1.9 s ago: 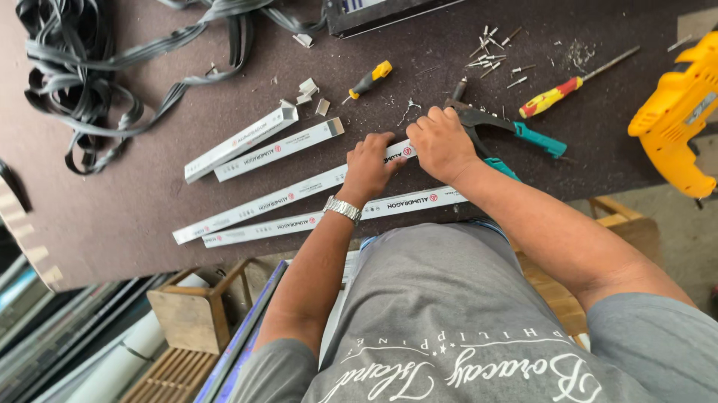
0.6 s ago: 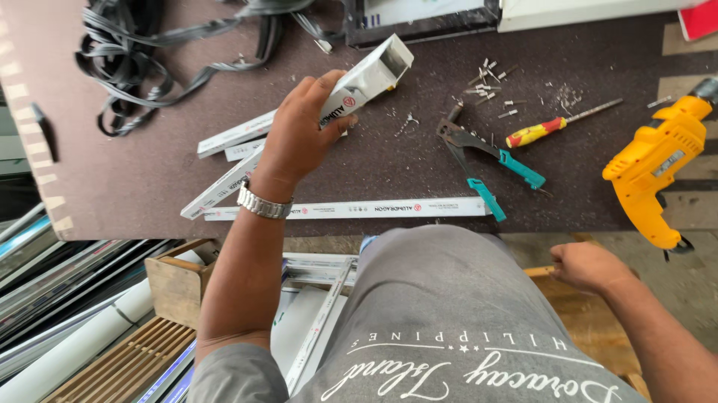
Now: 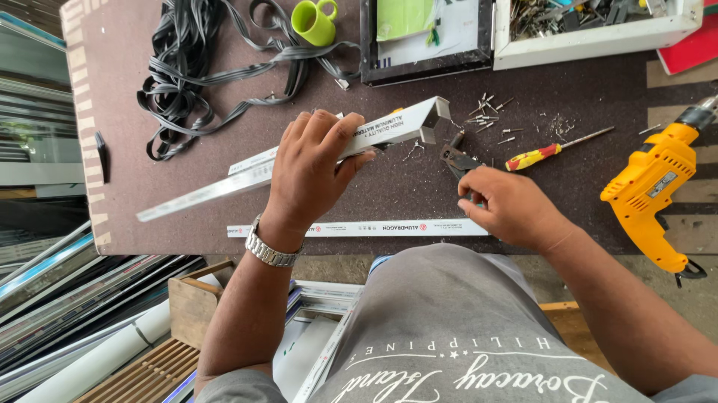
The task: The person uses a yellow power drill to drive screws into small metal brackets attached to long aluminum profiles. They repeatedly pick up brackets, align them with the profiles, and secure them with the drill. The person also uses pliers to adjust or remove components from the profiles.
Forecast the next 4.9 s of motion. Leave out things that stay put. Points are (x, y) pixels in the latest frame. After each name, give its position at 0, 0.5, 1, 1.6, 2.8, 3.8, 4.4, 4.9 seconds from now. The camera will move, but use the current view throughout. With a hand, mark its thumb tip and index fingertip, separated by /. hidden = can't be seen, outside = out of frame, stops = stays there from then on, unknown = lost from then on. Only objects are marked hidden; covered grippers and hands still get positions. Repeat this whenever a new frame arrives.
long white aluminum profile: (320, 149) (188, 146) (203, 187) (274, 224) (288, 209) stops
left hand: (376, 156)/(361, 122) (204, 96)/(132, 54) (28, 196)/(17, 212) (155, 227)/(163, 240) (391, 208)/(393, 185) stops
right hand: (465, 206)/(468, 195) (465, 238)/(467, 228) (472, 236)/(475, 226) (439, 210)/(440, 203) (434, 191)/(435, 186) (435, 190)/(434, 185) (432, 186)/(431, 184) (436, 189)/(441, 188)

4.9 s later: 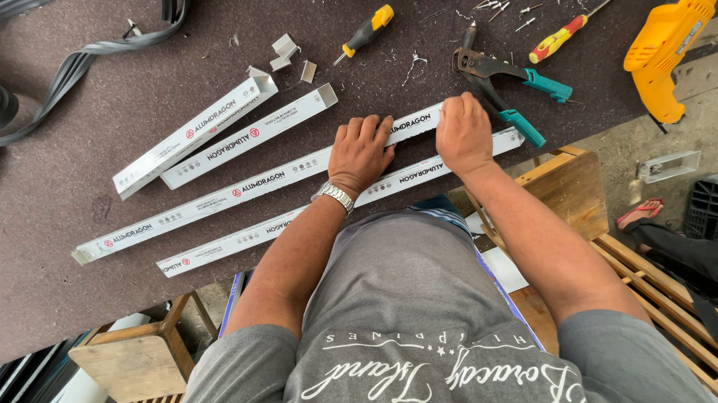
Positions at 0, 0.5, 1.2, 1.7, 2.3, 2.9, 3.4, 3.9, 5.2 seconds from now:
long white aluminum profile: (264, 184) (264, 180) (269, 184) (269, 189) (274, 178) (276, 175) (273, 166) (273, 175) (266, 165)
left hand: (394, 147)/(390, 117) (400, 142)/(387, 117) (397, 137)/(386, 121) (397, 133)/(383, 125) (400, 146)/(391, 121) (414, 139)/(415, 132) (410, 138)/(413, 134) stops
right hand: (440, 114)/(447, 112) (435, 120)/(442, 119) (411, 118)/(410, 124) (520, 187)/(523, 186) (538, 216)/(540, 203) (548, 195)/(547, 182) (568, 196)/(561, 190) (554, 206)/(553, 193) (523, 193)/(517, 187)

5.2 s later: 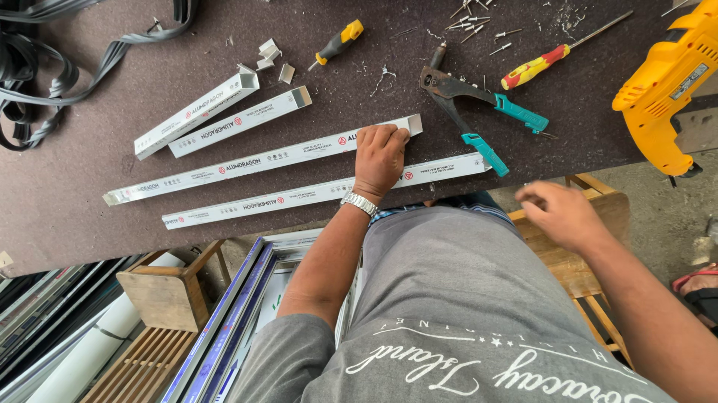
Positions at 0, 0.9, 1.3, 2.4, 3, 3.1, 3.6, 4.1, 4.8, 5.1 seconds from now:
long white aluminum profile: (267, 160) (254, 136) (236, 147) (223, 198) (239, 252) (235, 252) (240, 235) (227, 237) (250, 216) (245, 220)
left hand: (405, 140)/(406, 135) (400, 107)/(389, 79) (381, 102)/(370, 75) (445, 71)/outside (468, 114)/(474, 22) (465, 114)/(475, 18) (478, 94)/outside (489, 88)/outside (544, 74)/outside (541, 62)/outside
right hand: (526, 205)/(522, 199) (412, 97)/(412, 97) (394, 89)/(398, 93) (498, 25)/outside (541, 50)/(577, 49) (550, 51)/(579, 57) outside/(641, 9) (618, 48)/(686, 57) (617, 42)/(632, 45) (563, 83)/(645, 84)

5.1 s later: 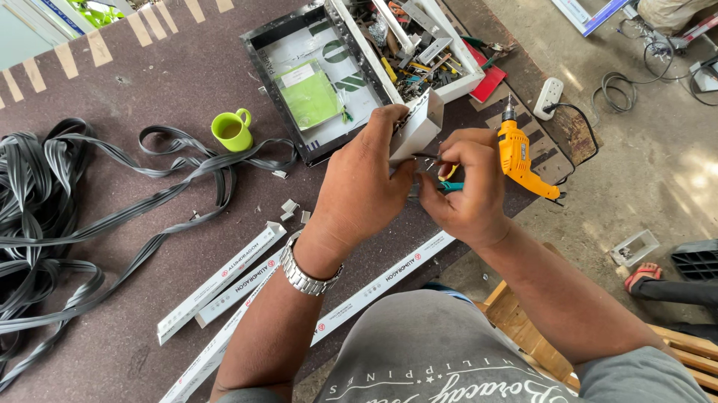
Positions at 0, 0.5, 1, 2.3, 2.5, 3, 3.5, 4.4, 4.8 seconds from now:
long white aluminum profile: (275, 278) (277, 270) (267, 269) (232, 285) (244, 272) (280, 331) (275, 314) (249, 338) (256, 334)
yellow power drill: (517, 156) (517, 156) (517, 156) (517, 156) (517, 156) (517, 156) (515, 182) (305, 250) (303, 250)
left hand: (409, 165)/(400, 109) (407, 163)/(398, 109) (401, 160)/(394, 110) (334, 144)/(315, 140) (369, 185)/(346, 182) (376, 275)/(363, 271) (352, 276)/(348, 262) (382, 274)/(365, 263) (382, 274)/(367, 264)
right hand: (425, 172)/(448, 161) (432, 133)/(443, 130) (467, 113)/(474, 122) (467, 136)/(471, 132) (483, 199)/(490, 197) (539, 290)/(535, 284) (525, 232)/(561, 184) (431, 333)/(427, 278) (417, 332)/(419, 277)

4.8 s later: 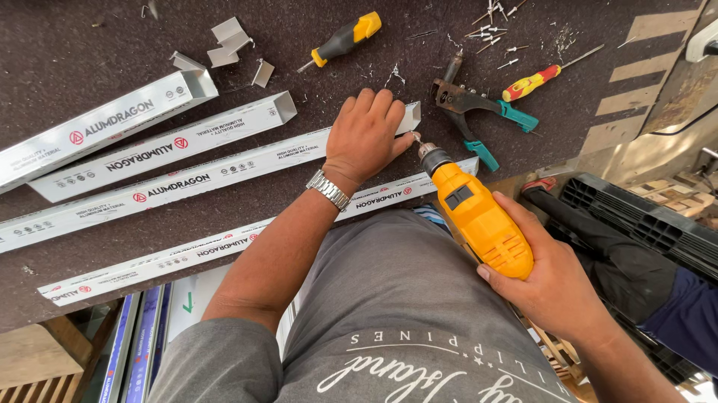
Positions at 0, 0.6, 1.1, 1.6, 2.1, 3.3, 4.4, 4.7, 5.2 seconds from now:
long white aluminum profile: (196, 180) (195, 176) (193, 175) (191, 174) (190, 172) (189, 176) (167, 189) (168, 186) (143, 170)
yellow power drill: (480, 219) (478, 214) (476, 210) (465, 206) (471, 207) (473, 197) (457, 193) (477, 207) (655, 259)
small metal angle bracket: (263, 74) (263, 74) (263, 74) (263, 74) (263, 74) (263, 74) (263, 74) (263, 74) (234, 42)
left hand: (411, 139)/(395, 117) (411, 135)/(395, 117) (408, 134)/(393, 117) (403, 133)/(394, 115) (402, 135)/(395, 115) (408, 134)/(392, 116) (407, 137)/(395, 117) (408, 134)/(394, 112) (240, 47)/(219, 29)
right hand: (481, 271)/(499, 194) (480, 270)/(497, 187) (476, 263)/(494, 179) (469, 259)/(486, 173) (473, 261)/(487, 174) (482, 251)/(500, 165) (489, 239)/(486, 149) (517, 238)/(516, 162) (555, 241)/(577, 176)

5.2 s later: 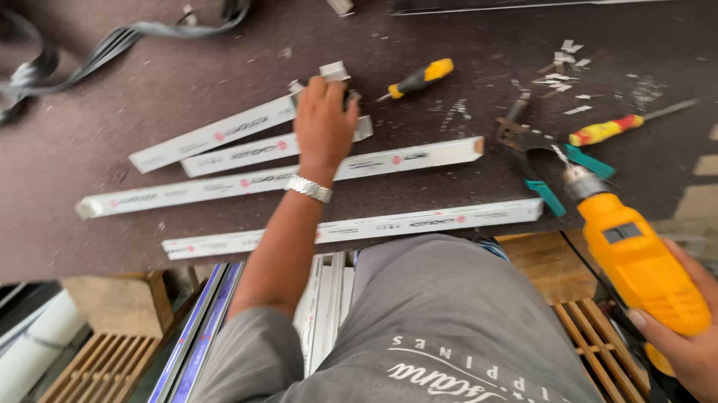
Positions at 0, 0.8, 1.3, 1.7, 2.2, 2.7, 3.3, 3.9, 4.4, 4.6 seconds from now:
yellow power drill: (637, 260) (601, 220) (592, 212) (602, 233) (585, 212) (588, 203) (583, 190) (560, 153) (549, 142) (546, 120)
small metal angle bracket: (352, 98) (418, 75) (431, 66) (441, 101) (456, 111) (464, 109) (466, 104) (466, 94) (464, 90) (465, 88)
left hand: (356, 102)/(345, 90) (430, 73)/(424, 72) (438, 65)/(423, 69) (429, 98)/(427, 92) (456, 120)/(452, 103) (463, 117)/(468, 96) (469, 110)/(470, 81) (461, 106)/(459, 75) stops
right hand: (629, 312)/(660, 247) (591, 271)/(629, 202) (585, 252)/(620, 185) (608, 287)/(628, 212) (595, 269)/(611, 188) (597, 260)/(614, 181) (591, 246)/(606, 167) (573, 208)/(583, 126) (566, 193)/(568, 109) (568, 171)/(562, 88)

